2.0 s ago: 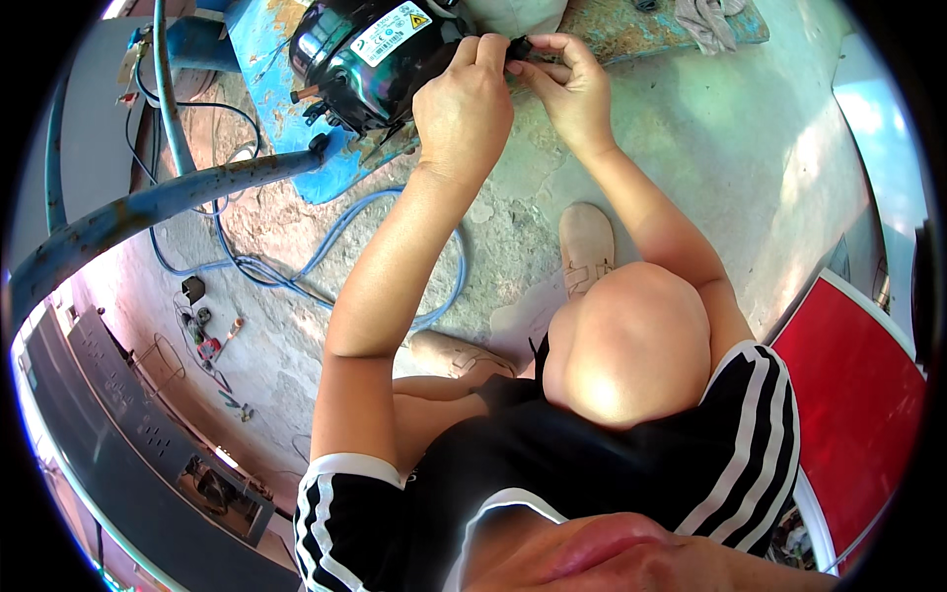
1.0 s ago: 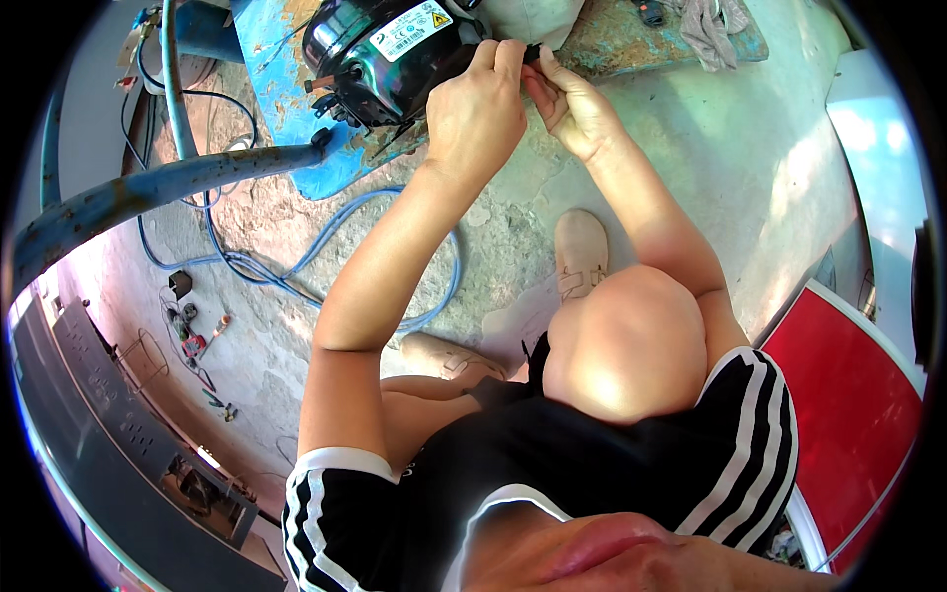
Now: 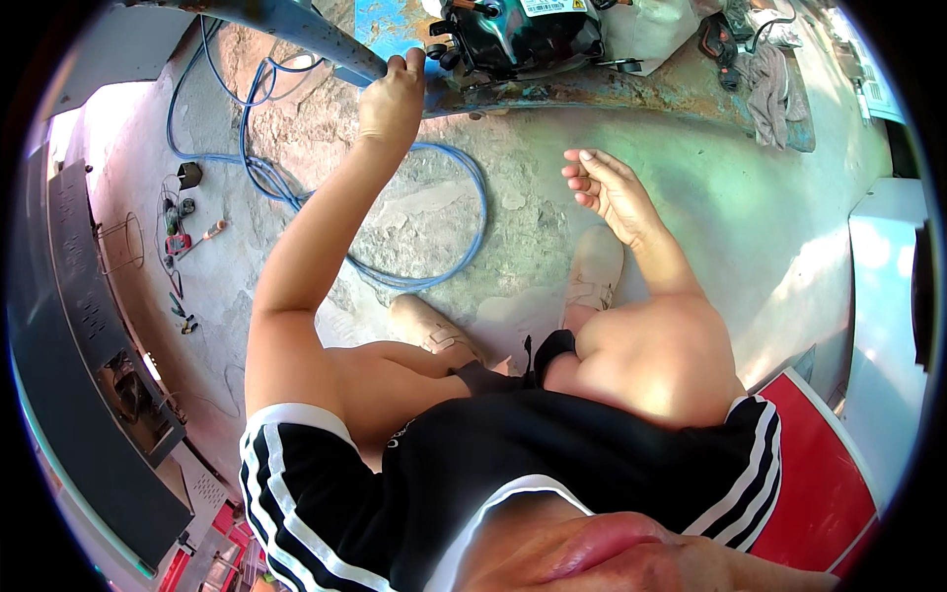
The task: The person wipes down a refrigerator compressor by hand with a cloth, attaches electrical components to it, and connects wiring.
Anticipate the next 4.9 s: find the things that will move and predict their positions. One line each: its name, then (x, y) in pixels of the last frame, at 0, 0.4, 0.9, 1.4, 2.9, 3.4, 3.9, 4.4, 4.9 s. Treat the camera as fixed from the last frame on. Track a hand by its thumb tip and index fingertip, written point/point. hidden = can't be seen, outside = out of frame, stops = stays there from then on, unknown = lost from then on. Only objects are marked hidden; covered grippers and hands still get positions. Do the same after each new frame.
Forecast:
black rubber grommet: (482, 107) (545, 151) (630, 94) (598, 73) (606, 86) stops
left hand: (406, 82)/(409, 65) (538, 146)/(537, 143) (620, 113)/(623, 94) (605, 62)/(611, 56) (585, 86)/(610, 74) (577, 85)/(605, 70) stops
right hand: (585, 154)/(568, 157) (549, 167)/(548, 138) (612, 101)/(622, 84) (594, 83)/(610, 75) (597, 106)/(600, 100) (612, 94)/(598, 97) (600, 101)/(589, 94) (596, 103)/(586, 100) (610, 94)/(615, 117)

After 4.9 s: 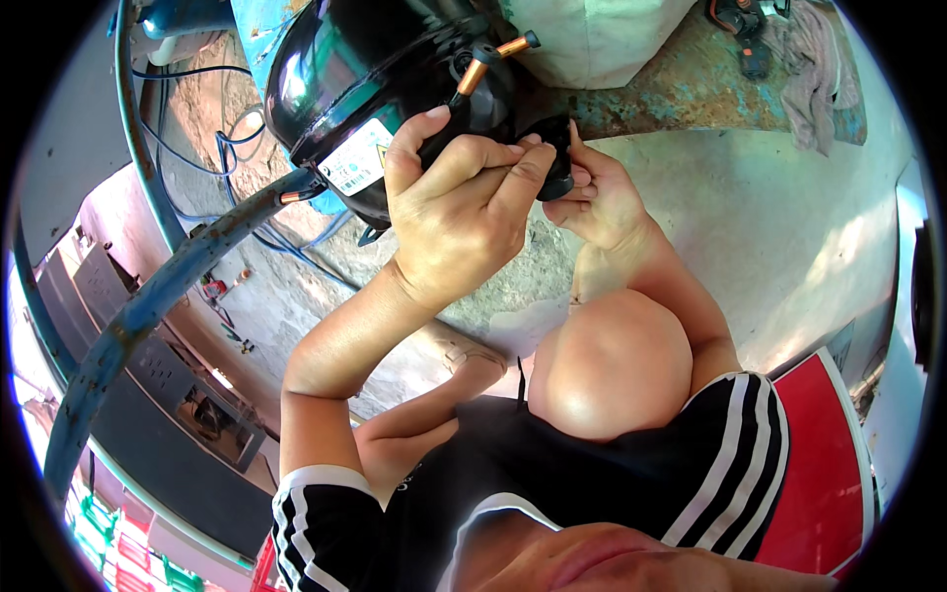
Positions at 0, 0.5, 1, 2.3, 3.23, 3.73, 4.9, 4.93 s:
black rubber grommet: hidden hidden hidden (340, 169) hidden hidden (420, 225) (429, 226)
left hand: (507, 172)/(542, 144) (509, 177)/(546, 151) (519, 171)/(549, 151) (601, 275)/(613, 264) (389, 134)/(381, 93) (392, 132)/(379, 104) (406, 247)/(412, 234) (407, 243)/(416, 231)
right hand: (573, 118)/(578, 163) (573, 137)/(546, 161) (580, 129)/(544, 142) (591, 397)/(588, 396) (529, 454)/(528, 445) (520, 454)/(520, 445) (412, 238)/(417, 217) (417, 235)/(423, 215)

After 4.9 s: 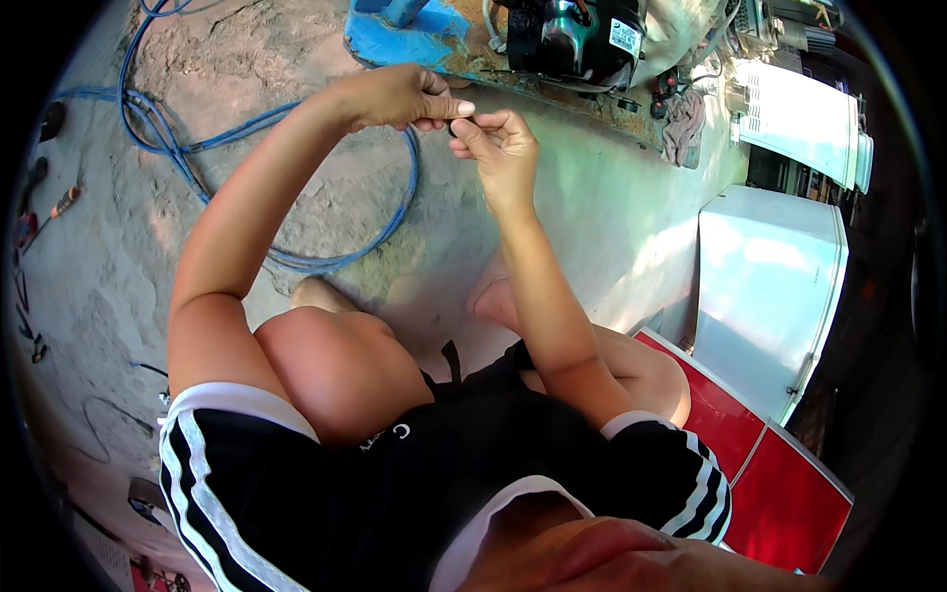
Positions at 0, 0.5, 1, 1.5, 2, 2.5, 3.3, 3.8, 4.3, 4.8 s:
black rubber grommet: (454, 126) (476, 103) (496, 83) stops
left hand: (471, 118)/(439, 126) (488, 108)/(453, 114) (476, 66)/(479, 54) (477, 83)/(484, 63) (486, 82)/(490, 66) stops
right hand: (456, 123)/(464, 111) (464, 124)/(476, 106) (491, 92)/(506, 84) (492, 85)/(505, 80) (502, 82)/(504, 81) (499, 87)/(504, 80) (494, 83)/(503, 81) (508, 80)/(499, 82) (496, 85)/(508, 86) (499, 84)/(510, 81)

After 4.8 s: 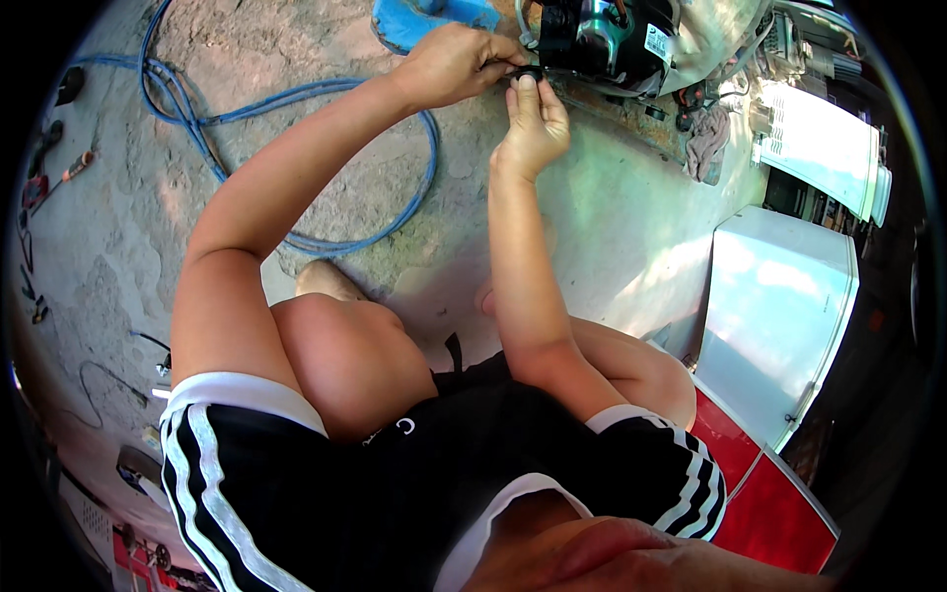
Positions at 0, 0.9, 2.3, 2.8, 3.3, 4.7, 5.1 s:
black rubber grommet: hidden hidden hidden (453, 55) (535, 92) (594, 80) (593, 79)
left hand: (510, 71)/(518, 61) (515, 67)/(519, 58) (502, 69)/(535, 55) (460, 2)/(492, 25) (514, 34)/(521, 37) (576, 70)/(575, 59) (576, 73)/(577, 61)
right hand: (525, 79)/(537, 77) (515, 76)/(537, 78) (543, 73)/(526, 73) (515, 82)/(500, 78) (533, 99)/(540, 71) (582, 84)/(601, 84) (595, 82)/(600, 85)

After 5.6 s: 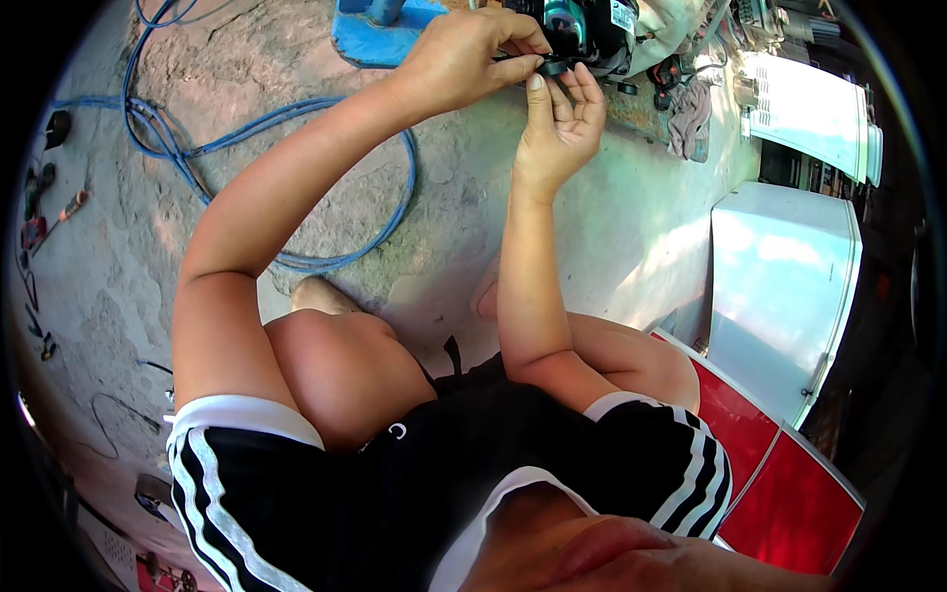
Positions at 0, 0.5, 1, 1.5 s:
right hand: (538, 78)/(572, 69) (538, 81)/(567, 66) (548, 72)/(562, 66) (564, 66)/(564, 67)

